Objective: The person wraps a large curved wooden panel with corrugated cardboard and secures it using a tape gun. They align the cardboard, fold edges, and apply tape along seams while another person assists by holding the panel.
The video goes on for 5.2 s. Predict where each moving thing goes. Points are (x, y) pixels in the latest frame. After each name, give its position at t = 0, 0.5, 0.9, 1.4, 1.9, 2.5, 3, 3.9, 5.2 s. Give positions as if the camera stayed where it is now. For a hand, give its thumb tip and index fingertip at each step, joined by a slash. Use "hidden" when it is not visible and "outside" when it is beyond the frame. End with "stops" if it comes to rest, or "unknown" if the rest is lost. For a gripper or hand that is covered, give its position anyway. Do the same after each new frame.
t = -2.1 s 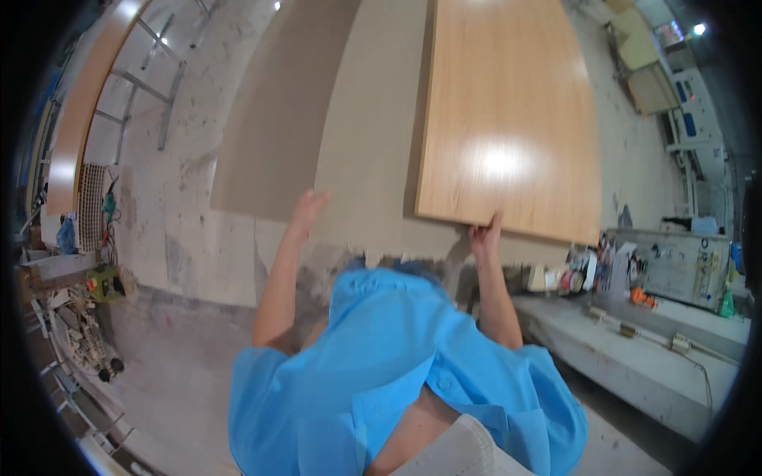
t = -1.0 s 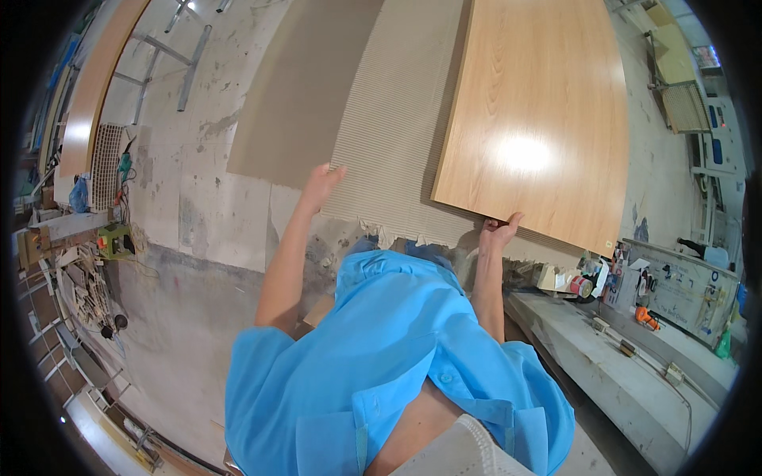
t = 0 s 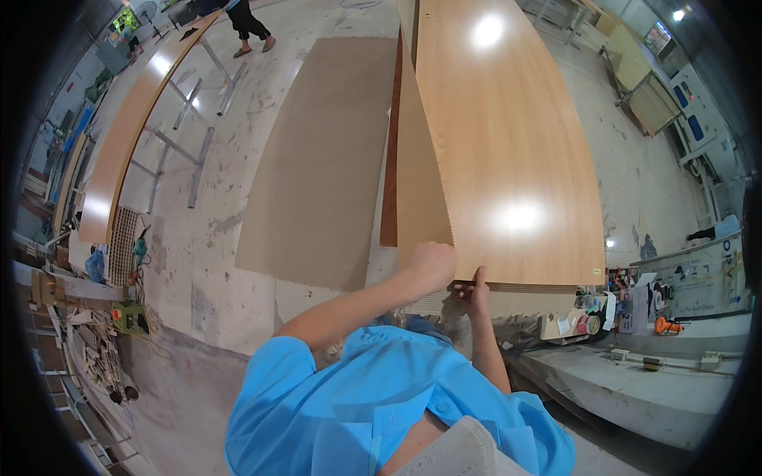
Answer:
large light wooden panel: (506, 131) (518, 145) stops
corrugated cardboard sheet: (417, 155) (449, 155) (453, 147) (453, 141) (464, 157) (434, 153) (430, 107) (434, 29) (441, 80)
left hand: (445, 266)/(441, 265) (466, 281)/(463, 278) (459, 281)/(460, 275) (467, 289)/(467, 282) (410, 185)/(396, 169) (429, 209)/(424, 180) (420, 223)/(427, 197) (426, 50)/(415, 42) (415, 79)/(408, 68)
right hand: (483, 267)/(464, 276) (474, 270)/(455, 282) (489, 243)/(482, 254) (443, 192)/(457, 181) unknown

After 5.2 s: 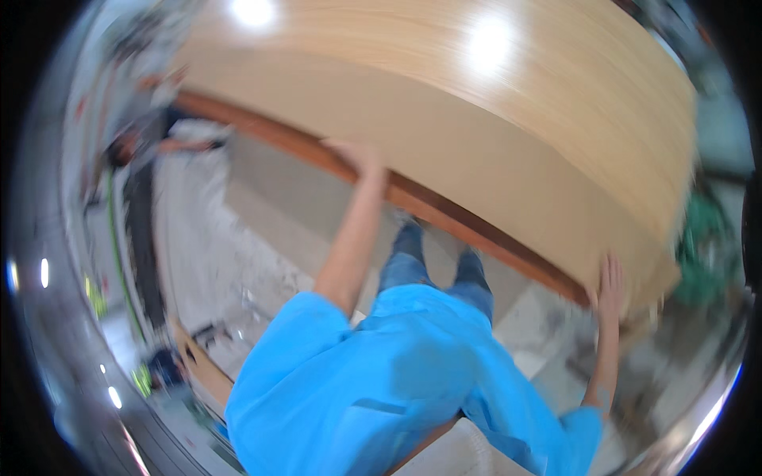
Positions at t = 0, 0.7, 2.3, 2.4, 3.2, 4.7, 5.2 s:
corrugated cardboard sheet: (429, 137) (361, 111) hidden hidden (502, 173) stops
corrugated cardboard sheet: (304, 208) (304, 208) (483, 309) (481, 308) (328, 282) hidden (623, 5)
left hand: (350, 134)/(325, 137) (274, 92)/(261, 98) (520, 351)/(521, 350) (517, 351)/(519, 350) (421, 397)/(423, 386) unknown
right hand: (587, 287)/(605, 258) (472, 203)/(468, 174) (529, 259)/(536, 250) (528, 262)/(533, 255) (447, 413)/(447, 406) unknown

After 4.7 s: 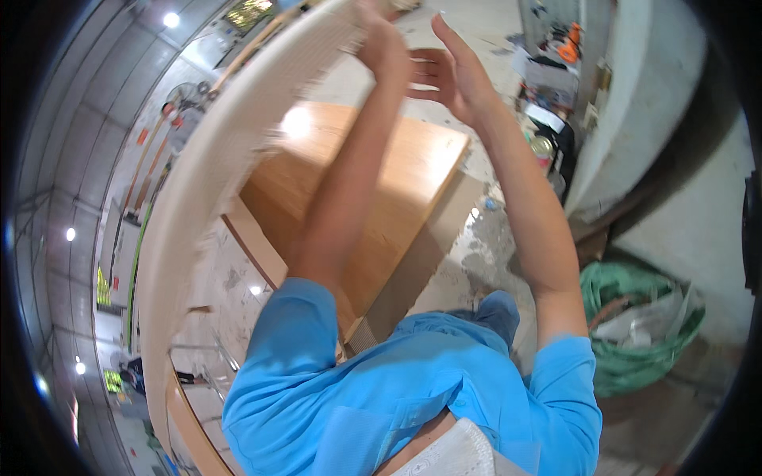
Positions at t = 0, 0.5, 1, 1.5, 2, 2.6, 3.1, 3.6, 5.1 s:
large light wooden panel: (387, 178) (387, 178) (387, 178) (387, 178) (387, 178) (334, 149) (318, 126) (335, 113) (362, 88)
corrugated cardboard sheet: (256, 238) (256, 238) (256, 238) (256, 238) (309, 315) (282, 303) (264, 271) (259, 254) (246, 203)
corrugated cardboard sheet: (220, 149) (324, 134) (353, 158) (398, 137) (382, 68) (428, 68) (421, 68) (438, 76) (465, 94)
left hand: (358, 9)/(360, 12) (405, 138)/(413, 121) (388, 208)/(392, 203) (386, 369)/(383, 368) (395, 319)/(396, 299) (371, 305)/(381, 303) (406, 280)/(407, 265) (405, 258)/(413, 255) (397, 254)/(414, 250)
right hand: (437, 26)/(409, 54) (445, 48)/(442, 54) (447, 109)/(443, 113) (492, 56)/(490, 58) outside (514, 6)/(511, 10) (514, 13)/(511, 14) (507, 17)/(505, 19) (499, 61)/(500, 62)

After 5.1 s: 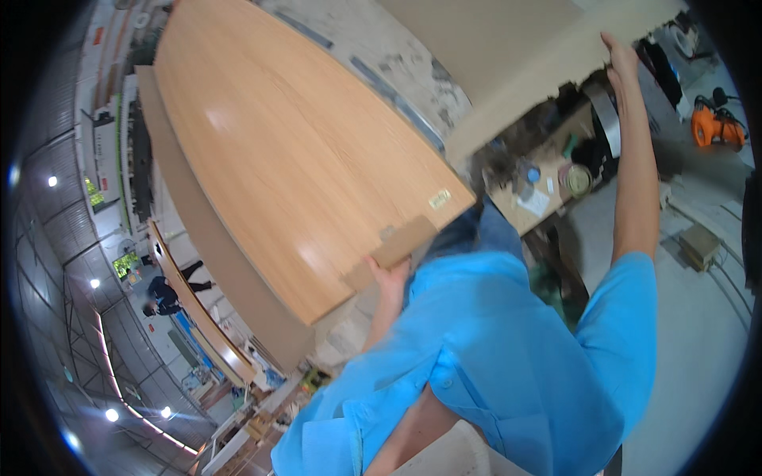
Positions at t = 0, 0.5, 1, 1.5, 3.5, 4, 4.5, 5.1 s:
large light wooden panel: (292, 143) (293, 157) (282, 144) hidden (261, 157) (262, 168) (269, 163) (288, 188)
corrugated cardboard sheet: (196, 220) (197, 212) (203, 220) hidden (353, 296) (354, 298) (351, 293) (364, 280)
corrugated cardboard sheet: (518, 42) (520, 72) (478, 41) (479, 16) hidden hidden (449, 80) (472, 113)
right hand: (601, 31)/(602, 28) (608, 43)/(608, 38) stops

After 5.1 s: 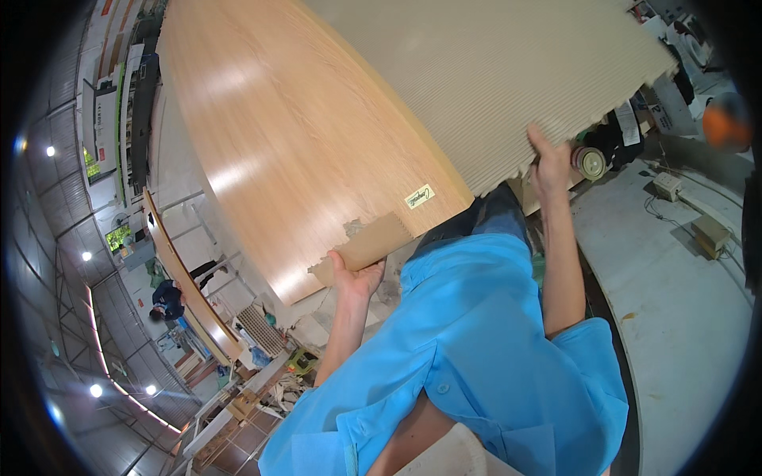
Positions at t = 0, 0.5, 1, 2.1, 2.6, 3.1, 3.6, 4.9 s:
large light wooden panel: (292, 137) (283, 115) (290, 120) (294, 120) (284, 106) (303, 125) stops
corrugated cardboard sheet: (363, 246) (193, 184) (189, 166) (189, 164) (197, 192) (205, 176) (208, 174) (204, 160)
corrugated cardboard sheet: (494, 71) (471, 34) (482, 70) (493, 84) (487, 32) (527, 108) stops
left hand: (327, 251)/(359, 236) (345, 241)/(372, 227) (345, 244)/(372, 232) (345, 239)/(374, 226) (356, 232)/(383, 218) stops
right hand: (535, 126)/(534, 114) (534, 141)/(534, 129) (566, 114)/(563, 105) (574, 119)/(572, 108) (576, 135)/(579, 121) (590, 144)/(587, 135) (596, 145)/(594, 135) (596, 146)/(594, 136)

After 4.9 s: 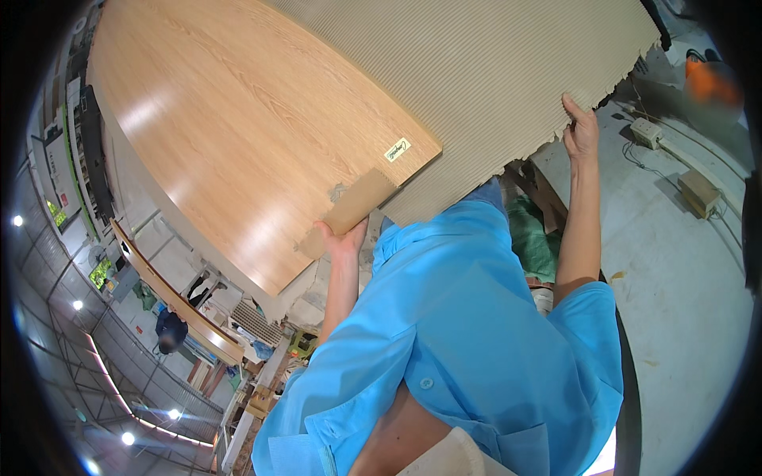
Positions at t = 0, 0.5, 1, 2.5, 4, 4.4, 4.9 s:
large light wooden panel: (238, 119) (239, 123) (220, 100) (243, 120) (222, 121) (213, 188) (247, 213)
corrugated cardboard sheet: (149, 193) (149, 200) (153, 208) (155, 211) (205, 247) (227, 247) (250, 253)
corrugated cardboard sheet: (488, 65) (487, 64) outside (490, 36) outside (225, 194) (240, 188)
left hand: (313, 222)/(341, 200) (315, 221)/(339, 205) (323, 218)/(348, 198) (306, 232)/(322, 214) (332, 190)/(363, 175) (340, 199)/(372, 180) (338, 225)/(359, 206)
right hand: (568, 98)/(565, 87) (568, 103)/(566, 91) (624, 79)/(614, 68) (625, 67)/(622, 58) (528, 233)/(547, 212) (388, 251)/(383, 248) (392, 245)/(386, 245)

